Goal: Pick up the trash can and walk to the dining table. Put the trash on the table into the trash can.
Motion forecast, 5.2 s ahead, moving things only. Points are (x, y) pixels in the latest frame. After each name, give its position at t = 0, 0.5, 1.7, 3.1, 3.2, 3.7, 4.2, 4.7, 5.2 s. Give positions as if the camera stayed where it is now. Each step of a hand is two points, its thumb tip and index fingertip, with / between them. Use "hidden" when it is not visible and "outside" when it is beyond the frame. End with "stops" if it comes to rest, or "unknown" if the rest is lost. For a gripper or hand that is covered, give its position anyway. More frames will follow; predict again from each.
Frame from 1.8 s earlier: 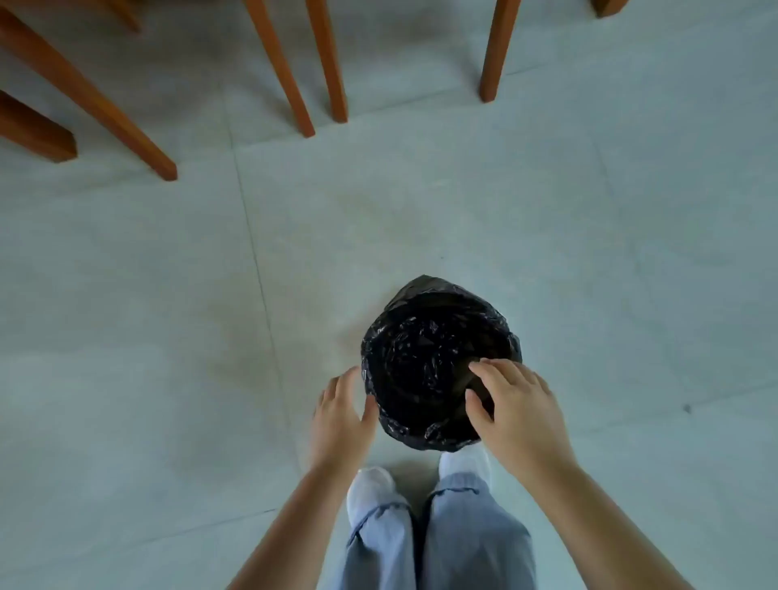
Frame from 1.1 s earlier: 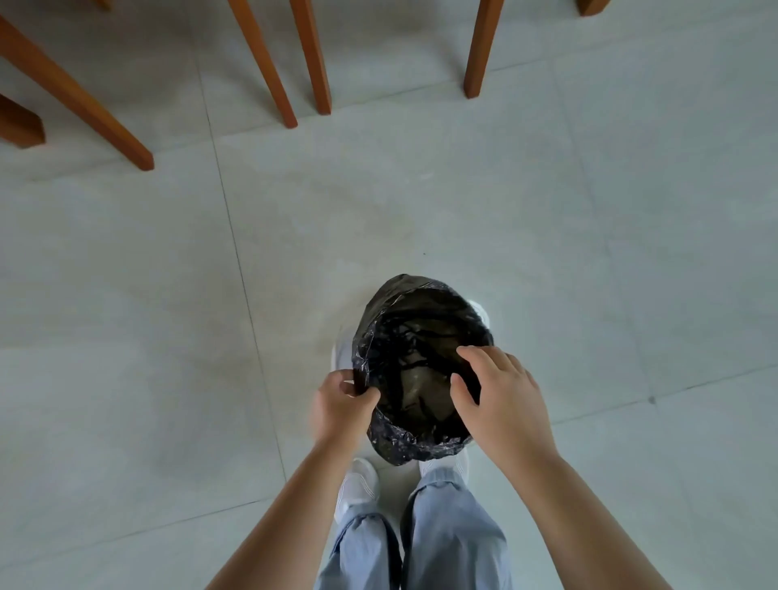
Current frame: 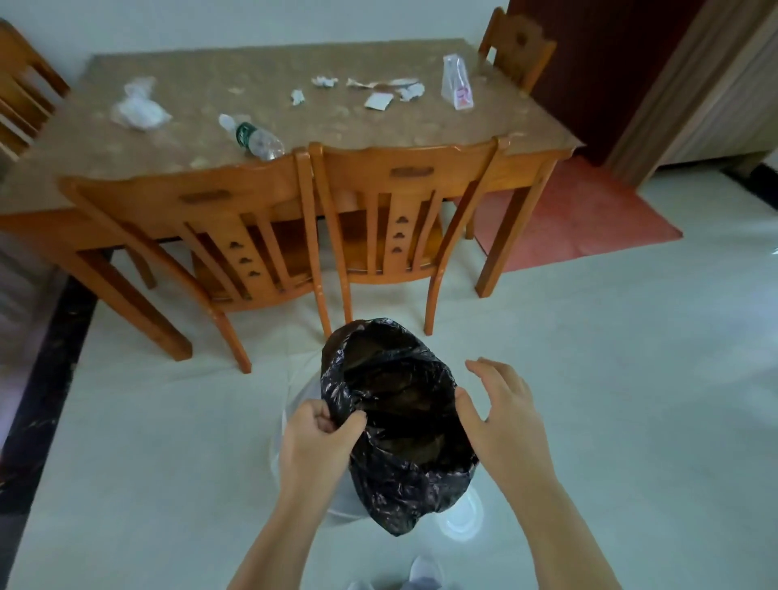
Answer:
trash can with black liner: (389, 423) (389, 407) outside (446, 5) (446, 5) (448, 9) (455, 15) (458, 8) (439, 17)
clear plastic package with pink label: (457, 83) (457, 83) (457, 83) (457, 83) (457, 83) (453, 98) (442, 33) (400, 113) (345, 158)
left hand: (360, 413)/(338, 421) (330, 378)/(313, 386) outside (436, 8)/(439, 7) (436, 9)/(439, 10) (440, 8)/(437, 18) (439, 15)/(442, 18) (444, 9)/(448, 12) (427, 19)/(426, 30)
right hand: (458, 388)/(463, 359) (509, 377)/(514, 340) (586, 64)/(586, 49) (454, 58)/(464, 44) (448, 60)/(461, 45) (451, 66)/(458, 52) outside (446, 4)/outside (437, 13)/(427, 4)

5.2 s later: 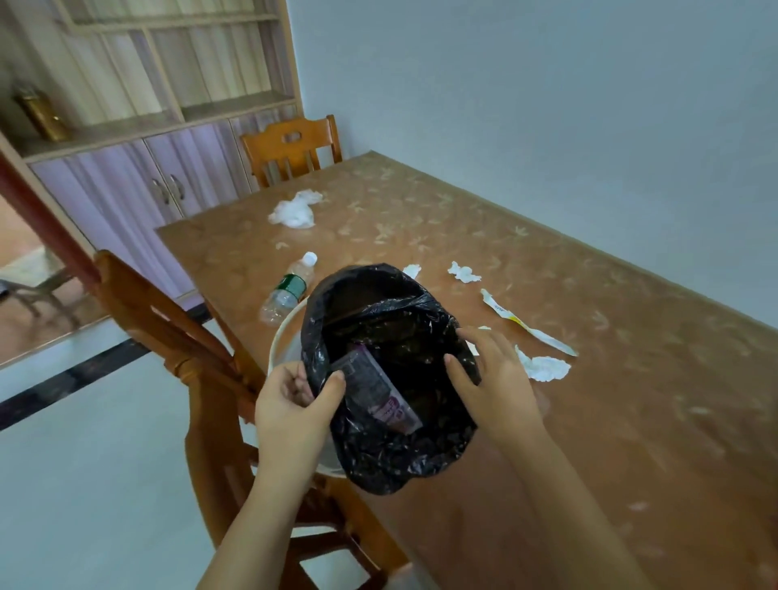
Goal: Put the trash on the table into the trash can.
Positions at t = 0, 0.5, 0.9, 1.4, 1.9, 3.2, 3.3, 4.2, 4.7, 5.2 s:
trash can with black liner: (383, 375) (257, 352) (232, 309) (329, 252) (388, 222) (362, 245) (363, 246) (418, 243) (422, 243) (401, 252)
flat folded white paper: (477, 341) (477, 341) (477, 341) (477, 341) (477, 341) (480, 335) (478, 326) (419, 387) stops
large crumpled white tissue: (543, 366) (543, 366) (543, 366) (543, 366) (543, 366) (543, 366) (543, 366) (543, 366) (531, 381) (507, 385)
left hand: (335, 369)/(316, 382) (221, 337)/(207, 340) (208, 292)/(190, 307) (317, 245)/(302, 246) (378, 221)/(370, 219) (347, 232)/(339, 233) (352, 237)/(338, 236) (408, 237)/(398, 237) (413, 236)/(403, 234) (386, 242)/(376, 243)
right hand: (446, 354)/(454, 328) (397, 403)/(412, 383) (385, 401)/(406, 387) (428, 351)/(443, 345) (462, 341)/(474, 338) (446, 311)/(437, 301) (439, 300)/(430, 291) (511, 358)/(517, 354) (512, 368)/(517, 366) (497, 367)/(491, 362)

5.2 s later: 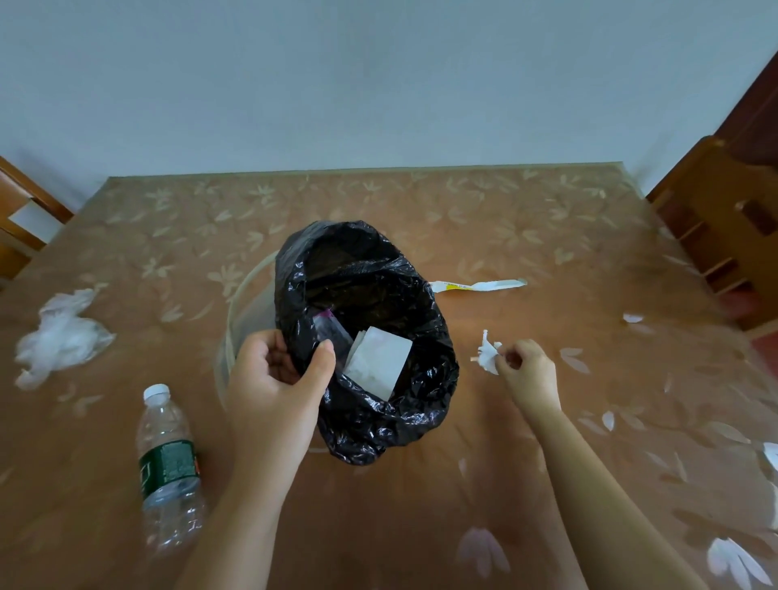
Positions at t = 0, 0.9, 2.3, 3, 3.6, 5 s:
trash can with black liner: (356, 341) (319, 503) (544, 409) (494, 284) (507, 343) outside
large crumpled white tissue: (490, 354) (389, 385) stops
long white and yellow paper strip: (469, 286) (469, 286) (469, 286) (473, 288) (482, 282) (448, 524)
left hand: (323, 343)/(303, 353) (269, 506)/(247, 522) (512, 424)/(517, 462) (477, 302)/(471, 324) (464, 368)/(482, 395) outside
right hand: (503, 359)/(502, 363) (456, 484)/(450, 452) (599, 361)/(584, 345) (513, 288)/(504, 282) (542, 300)/(539, 300) (449, 497)/(439, 490)

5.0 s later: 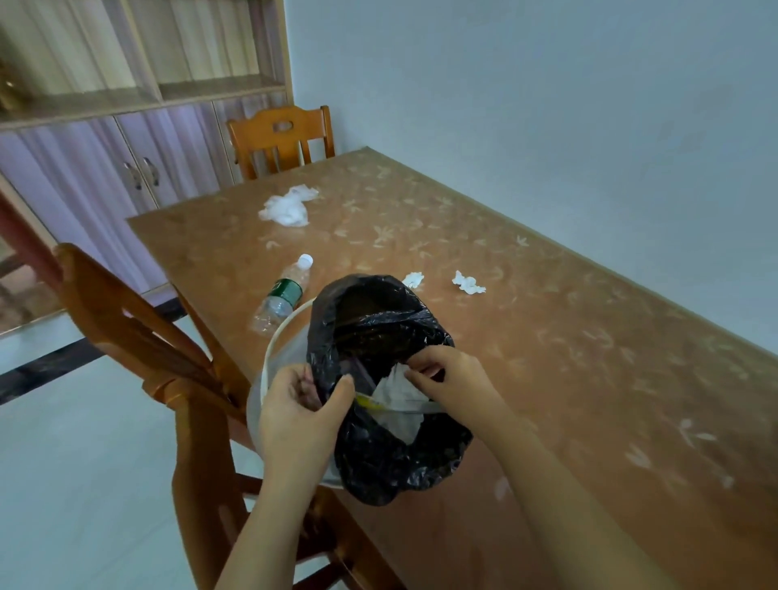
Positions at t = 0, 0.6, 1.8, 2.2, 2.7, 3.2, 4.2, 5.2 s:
trash can with black liner: (377, 387) (405, 256) (430, 257) (435, 298) (466, 412) (448, 423) outside outside
long white and yellow paper strip: (395, 406) (166, 173) stops
small crumpled white tissue: (468, 283) (468, 283) (473, 301) (509, 316) (546, 366) (167, 153) stops
left hand: (344, 373)/(321, 392) (384, 251)/(371, 264) (404, 254)/(390, 263) (398, 292)/(380, 306) (414, 394)/(394, 408) (387, 400)/(365, 422) unknown
right hand: (408, 370)/(405, 366) (473, 291)/(472, 287) (487, 301)/(484, 301) (522, 319)/(524, 320) (582, 405)/(590, 407) (523, 395)/(516, 379) (377, 389)/(375, 359) (88, 307)/(103, 296)

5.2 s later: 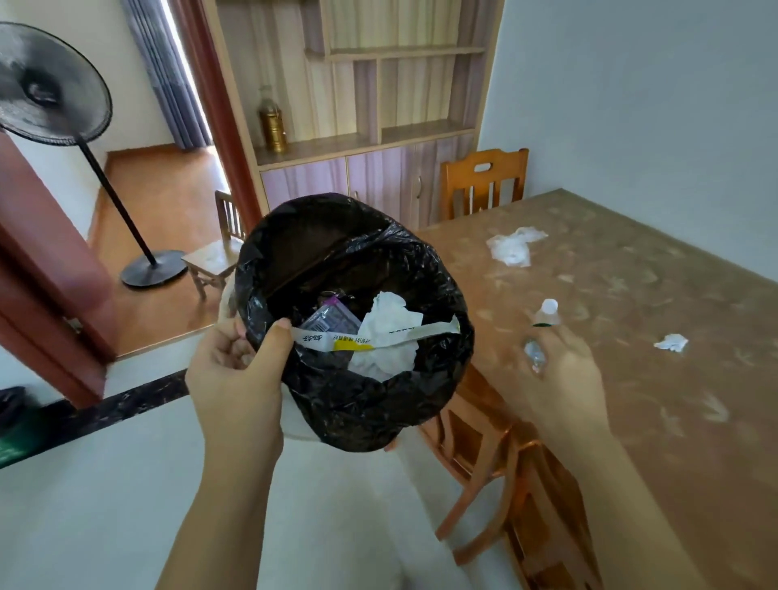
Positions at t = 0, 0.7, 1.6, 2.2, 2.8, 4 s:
trash can with black liner: (353, 320) (447, 182) (486, 210) (492, 204) (488, 213) (605, 226)
plastic bottle with green label: (542, 333) (542, 333) (542, 320) (562, 238) (492, 210) (590, 196)
left hand: (279, 319)/(264, 333) (416, 170)/(409, 173) (473, 196)/(465, 199) (481, 189)/(476, 191) (480, 205)/(470, 198) (586, 212)/(577, 212)
right hand: (523, 347)/(525, 336) (523, 276)/(531, 270) (522, 339)/(555, 347) (549, 272)/(583, 269) (504, 241)/(528, 235) (676, 330)/(682, 332)

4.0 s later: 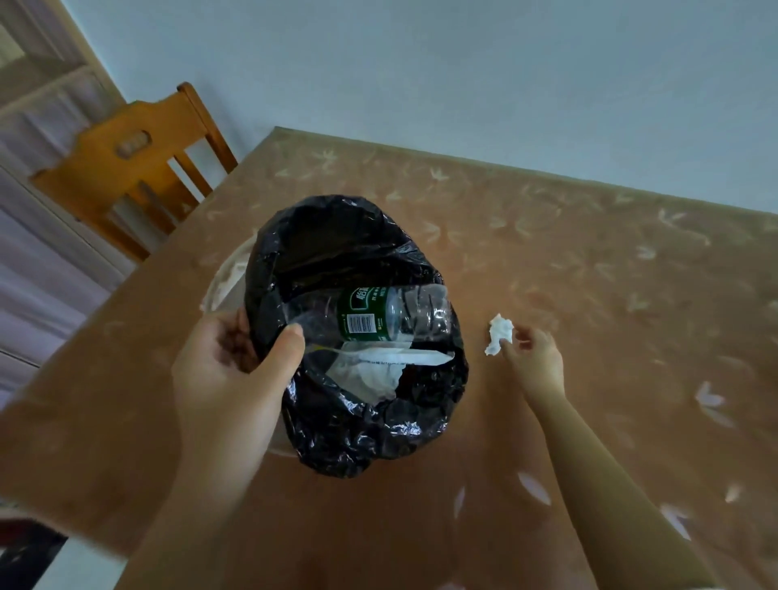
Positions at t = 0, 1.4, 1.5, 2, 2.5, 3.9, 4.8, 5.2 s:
trash can with black liner: (349, 335) (293, 539) (249, 582) outside outside outside (13, 169) outside
small white tissue scrap: (498, 333) (398, 424) (315, 485) hidden hidden hidden hidden hidden
crumpled white plastic bag: (231, 277) (231, 277) (231, 277) (231, 277) (231, 277) (231, 277) (218, 294) (122, 225)
left hand: (295, 323)/(276, 331) (206, 547)/(180, 520) (145, 587)/(121, 558) outside outside outside outside outside
right hand: (505, 339)/(510, 331) (410, 426)/(417, 434) (344, 469)/(340, 451) outside/(50, 576) outside (169, 275)/(194, 263) (226, 296)/(224, 296) (137, 228)/(122, 226)

